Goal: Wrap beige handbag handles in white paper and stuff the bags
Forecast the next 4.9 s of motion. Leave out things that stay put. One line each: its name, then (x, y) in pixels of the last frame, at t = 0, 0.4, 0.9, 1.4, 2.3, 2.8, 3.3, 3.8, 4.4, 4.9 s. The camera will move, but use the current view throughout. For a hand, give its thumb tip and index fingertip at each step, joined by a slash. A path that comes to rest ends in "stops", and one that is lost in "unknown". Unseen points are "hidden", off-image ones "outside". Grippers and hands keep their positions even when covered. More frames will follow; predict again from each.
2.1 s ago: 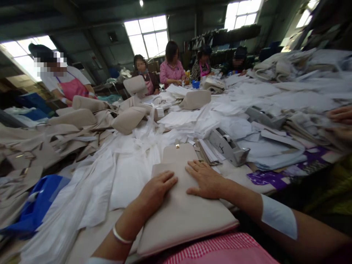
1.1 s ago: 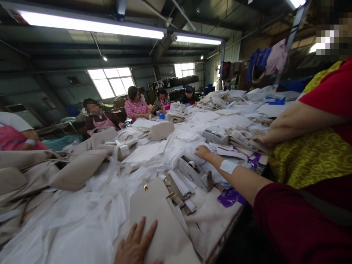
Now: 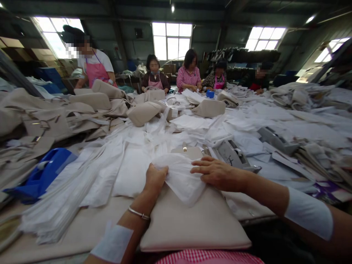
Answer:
white paper sheet: (181, 176) (188, 176) (180, 180) (181, 179) (192, 179) (203, 169) (203, 169) (200, 176) (198, 180) (193, 183)
left hand: (167, 166)/(159, 161) (164, 181)/(154, 164) (163, 188)/(155, 170) (161, 173)/(156, 164) (189, 187)/(187, 169) (189, 188)/(192, 168) (188, 189)/(185, 169) (186, 190)/(180, 169) (185, 191)/(180, 169) (182, 197)/(178, 172)
right hand: (206, 180)/(205, 187) (215, 161)/(208, 169) (174, 194)/(171, 174) (177, 195)/(169, 176) (197, 183)/(191, 168) (173, 185)/(173, 164) (190, 193)/(186, 170) (228, 191)/(216, 187) (215, 180)/(213, 183) (187, 202)/(178, 176)

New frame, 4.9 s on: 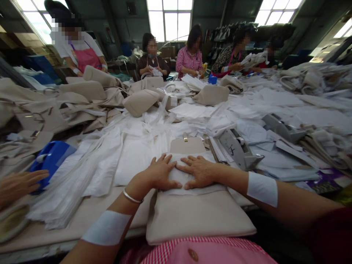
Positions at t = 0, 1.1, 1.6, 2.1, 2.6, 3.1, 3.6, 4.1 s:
white paper sheet: (190, 175) (190, 175) (190, 175) (190, 175) (190, 175) (197, 174) (198, 179) (198, 179)
left hand: (181, 187)/(178, 162) (197, 195)/(195, 166) stops
right hand: (186, 191)/(177, 166) (194, 148)/(192, 141) (184, 142)/(187, 140) (185, 155)/(191, 157) (193, 138)/(197, 136) (199, 153)/(201, 153) (197, 151)/(196, 148) (199, 157)/(203, 153)

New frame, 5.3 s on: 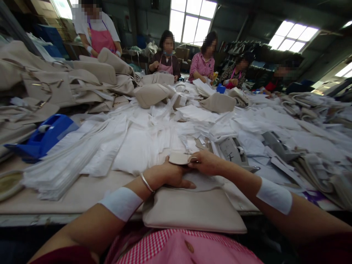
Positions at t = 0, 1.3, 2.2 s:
white paper sheet: (201, 181) (175, 185) (189, 183)
left hand: (193, 189)/(197, 168) (168, 181)/(163, 170) (175, 163)/(174, 171)
right hand: (190, 165)/(191, 169) (184, 177)/(182, 176) (206, 173)/(203, 177)

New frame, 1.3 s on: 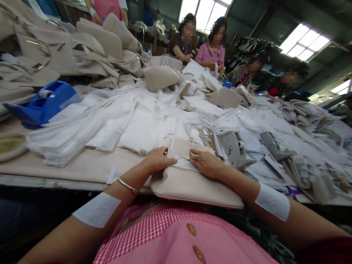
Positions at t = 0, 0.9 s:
white paper sheet: (184, 164) (198, 163)
left hand: (176, 161)/(169, 152) (185, 145)/(182, 153)
right hand: (191, 159)/(188, 159) (211, 158)/(207, 162)

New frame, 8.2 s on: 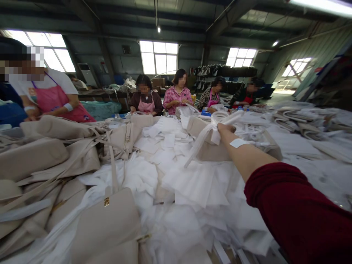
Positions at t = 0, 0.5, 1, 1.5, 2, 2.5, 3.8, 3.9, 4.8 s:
beige handbag with long straps: (107, 246) (107, 246) outside outside outside outside outside outside outside

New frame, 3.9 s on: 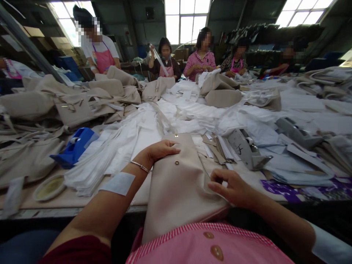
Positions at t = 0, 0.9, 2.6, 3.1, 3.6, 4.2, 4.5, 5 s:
beige handbag with long straps: (181, 187) (183, 189) (161, 178) (170, 182) (176, 183) (177, 185) (182, 181) (180, 173)
right hand: (208, 184)/(215, 188) (184, 166)/(183, 169) (188, 196)/(177, 188) (225, 210)/(216, 184) (229, 187)/(222, 185) (182, 138)/(182, 141) (180, 132)/(179, 131) (180, 88)/(178, 86)

